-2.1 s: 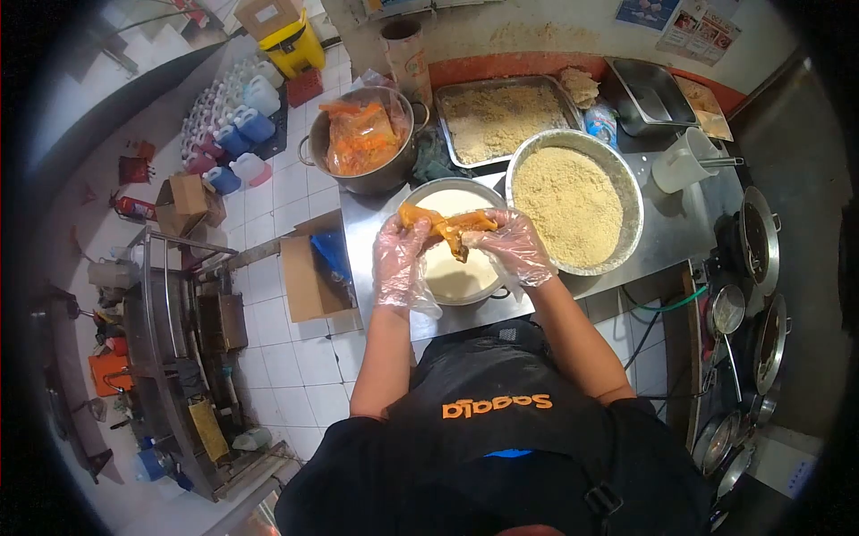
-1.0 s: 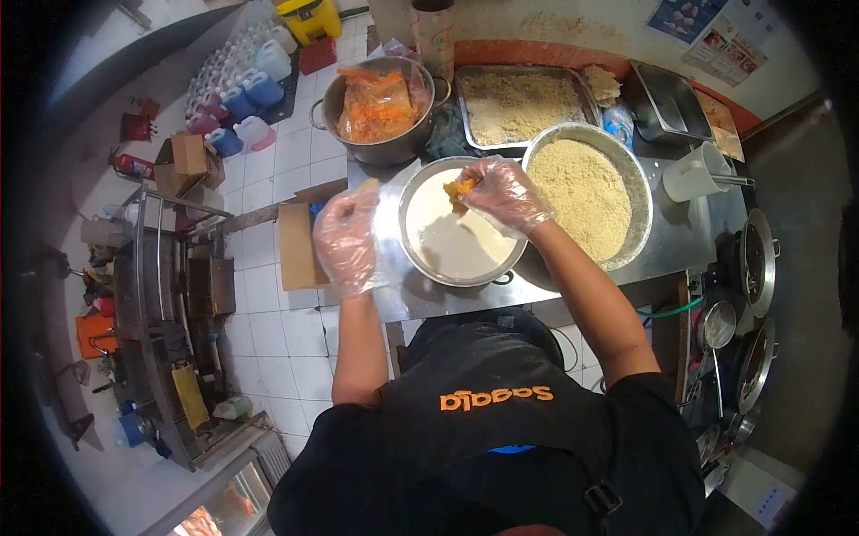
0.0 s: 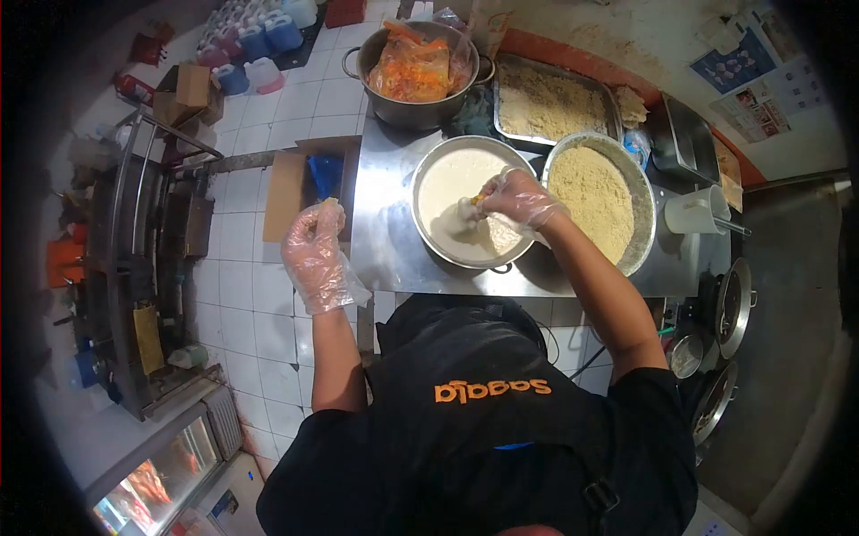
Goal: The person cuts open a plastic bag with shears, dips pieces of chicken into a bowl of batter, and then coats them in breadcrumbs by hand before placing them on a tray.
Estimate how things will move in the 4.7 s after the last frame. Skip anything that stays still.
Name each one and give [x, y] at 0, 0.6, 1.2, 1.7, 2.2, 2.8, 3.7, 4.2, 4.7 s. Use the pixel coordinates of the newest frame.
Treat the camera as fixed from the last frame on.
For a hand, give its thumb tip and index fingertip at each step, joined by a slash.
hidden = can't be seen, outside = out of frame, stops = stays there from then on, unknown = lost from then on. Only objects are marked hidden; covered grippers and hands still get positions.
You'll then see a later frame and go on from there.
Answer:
chicken piece: [468, 210] [491, 202] [486, 187] [485, 184] [485, 184] [563, 163] [591, 201] stops
left hand: [332, 206]/[333, 208] [329, 210]/[328, 213] [339, 205]/[338, 208] [335, 215]/[334, 219] [336, 217]/[335, 221] [373, 207]/[370, 211] [602, 230]/[592, 230] [600, 221]/[590, 194] [592, 219]/[586, 195]
right hand: [483, 207]/[486, 202] [489, 194]/[500, 187] [509, 180]/[515, 172] [508, 171]/[514, 164] [501, 172]/[510, 166] [596, 153]/[597, 154] [602, 225]/[606, 228] [621, 210]/[618, 196] [596, 227]/[591, 201]

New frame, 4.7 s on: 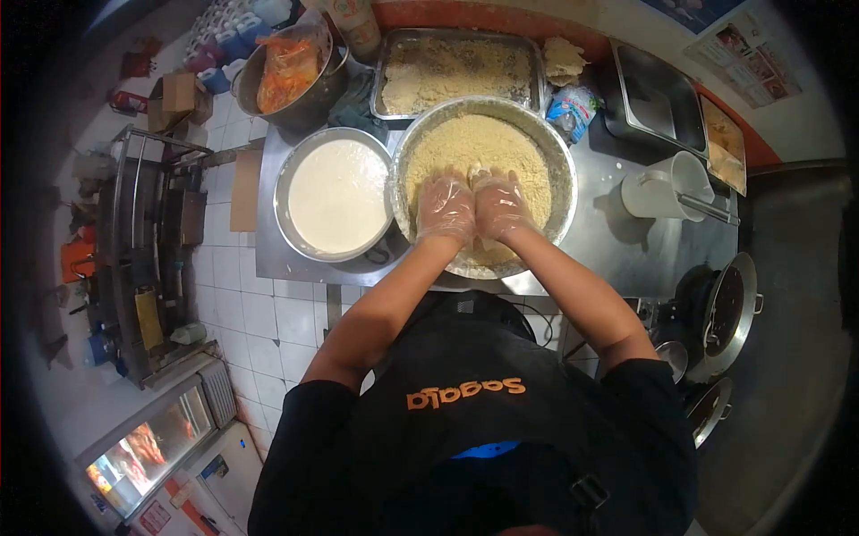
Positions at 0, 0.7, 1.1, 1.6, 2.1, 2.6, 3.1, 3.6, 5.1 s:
chicken piece: [475, 177] [480, 184] [482, 173] [513, 191] hidden hidden hidden hidden [452, 200]
left hand: [465, 202]/[461, 173] [451, 211]/[449, 182] [460, 208]/[467, 184] [447, 207]/[451, 184] [461, 199]/[462, 171] [470, 237]/[454, 221] [467, 214]/[472, 181] [469, 213]/[473, 182] [431, 207]/[438, 169]
right hand: [476, 212]/[476, 179] [487, 208]/[486, 187] [498, 203]/[499, 196] [511, 172]/[513, 171] [477, 192]/[476, 166] [489, 228]/[499, 218] [480, 208]/[477, 182] [479, 208]/[478, 178] [459, 209]/[457, 191]

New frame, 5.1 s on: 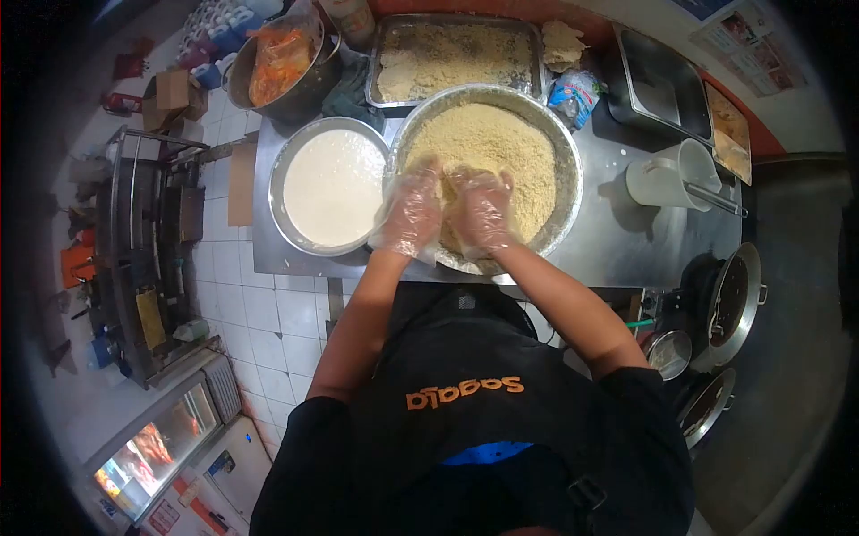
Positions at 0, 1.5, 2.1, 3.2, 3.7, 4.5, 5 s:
chicken piece: [452, 190] [492, 190] hidden [511, 169] [491, 144] [447, 42] [420, 25]
left hand: [430, 197]/[437, 158] [477, 199]/[467, 178] [488, 190]/[491, 159] [469, 208]/[464, 161] [446, 211]/[443, 162] [402, 274]/[417, 229] [320, 289]/[317, 246]
right hand: [459, 199]/[457, 180] [506, 194]/[505, 192] [500, 180]/[504, 150] [521, 147]/[529, 143] [510, 150]/[513, 125] [470, 35]/[468, 20] [440, 19]/[437, 10]

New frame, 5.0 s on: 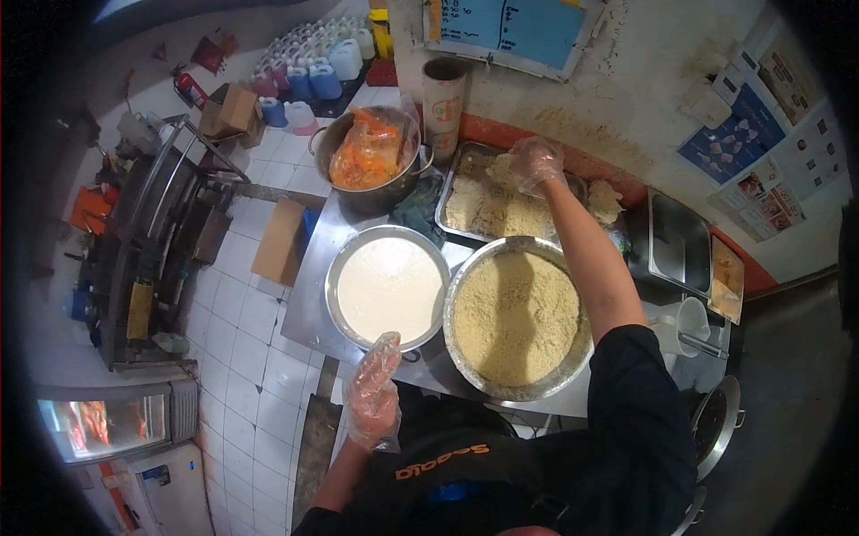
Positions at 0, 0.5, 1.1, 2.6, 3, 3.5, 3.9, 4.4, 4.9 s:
chicken piece: [503, 170] [495, 207] [491, 214] stops
chicken piece: hidden hidden hidden [383, 179] [371, 274] [368, 297] [375, 293] [382, 297] [395, 297]
left hand: [386, 385]/[400, 352] [358, 372]/[369, 336] [349, 165]/[355, 144] [373, 182]/[389, 171] [361, 274]/[367, 254] [348, 289]/[367, 277] [352, 288]/[366, 281] [372, 295]/[380, 280] [370, 299]/[378, 282]
right hand: [520, 168]/[518, 157] [499, 201]/[503, 195] [518, 202]/[524, 185] [419, 274]/[444, 249] [382, 293]/[386, 271] [391, 305]/[399, 292] [382, 308]/[392, 294] [396, 307]/[404, 297] [429, 305]/[435, 294]

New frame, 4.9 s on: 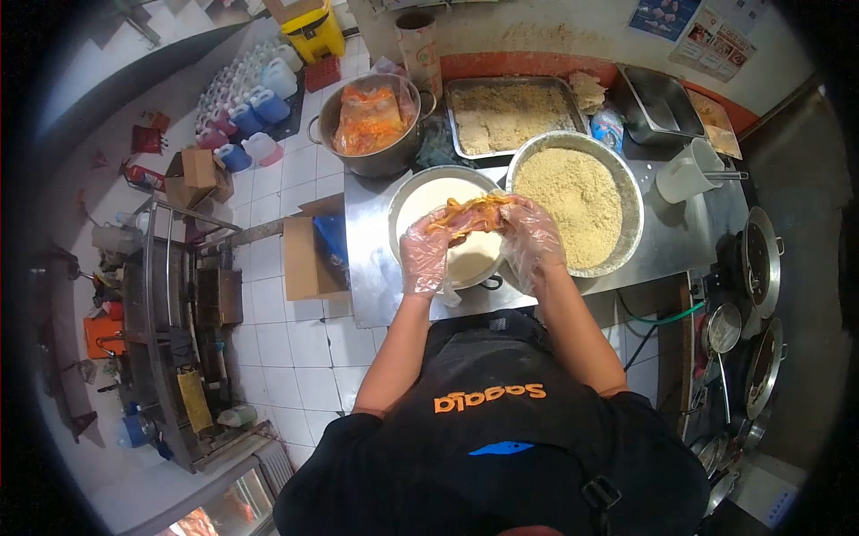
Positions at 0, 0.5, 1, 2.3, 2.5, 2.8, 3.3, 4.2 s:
chicken piece: [472, 216] [474, 213] [457, 210] [468, 217] [467, 214] [467, 216] [434, 184] [450, 203]
left hand: [451, 227]/[449, 211] [459, 227]/[460, 204] [412, 231]/[415, 218] [311, 283]/[310, 272] [310, 286]/[309, 276] [305, 292]/[303, 283] [310, 288]/[305, 277] [320, 288]/[315, 274]
right hand: [507, 208]/[505, 199] [502, 205]/[498, 199] [487, 194]/[481, 195] [460, 211]/[471, 199] [457, 212]/[469, 201] [458, 205]/[468, 197] [432, 166]/[445, 158] [450, 194]/[463, 186]

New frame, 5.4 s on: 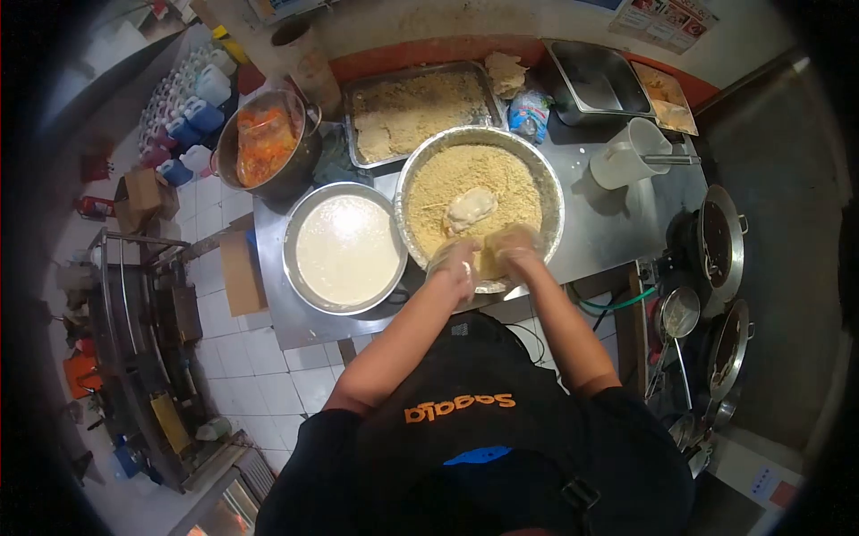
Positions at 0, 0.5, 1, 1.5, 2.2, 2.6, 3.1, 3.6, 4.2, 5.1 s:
chicken piece: [471, 208] [471, 208] [481, 217] hidden hidden hidden [465, 218] [481, 210] [494, 194] hidden
left hand: [486, 255]/[480, 248] [466, 236]/[468, 230] [470, 233]/[463, 220] [459, 254]/[451, 219] [435, 231]/[441, 214] [456, 239]/[457, 227] [413, 220]/[420, 180] [414, 222]/[419, 181] [473, 242]/[459, 224] [477, 215]/[486, 193]
right hand: [495, 246]/[496, 241] [506, 205]/[499, 213] [500, 222]/[492, 216] [466, 221]/[470, 187] [461, 223]/[465, 209] [473, 228]/[480, 210] [453, 224]/[458, 210] [483, 202]/[495, 193] [473, 233]/[478, 236] [504, 211]/[498, 180]

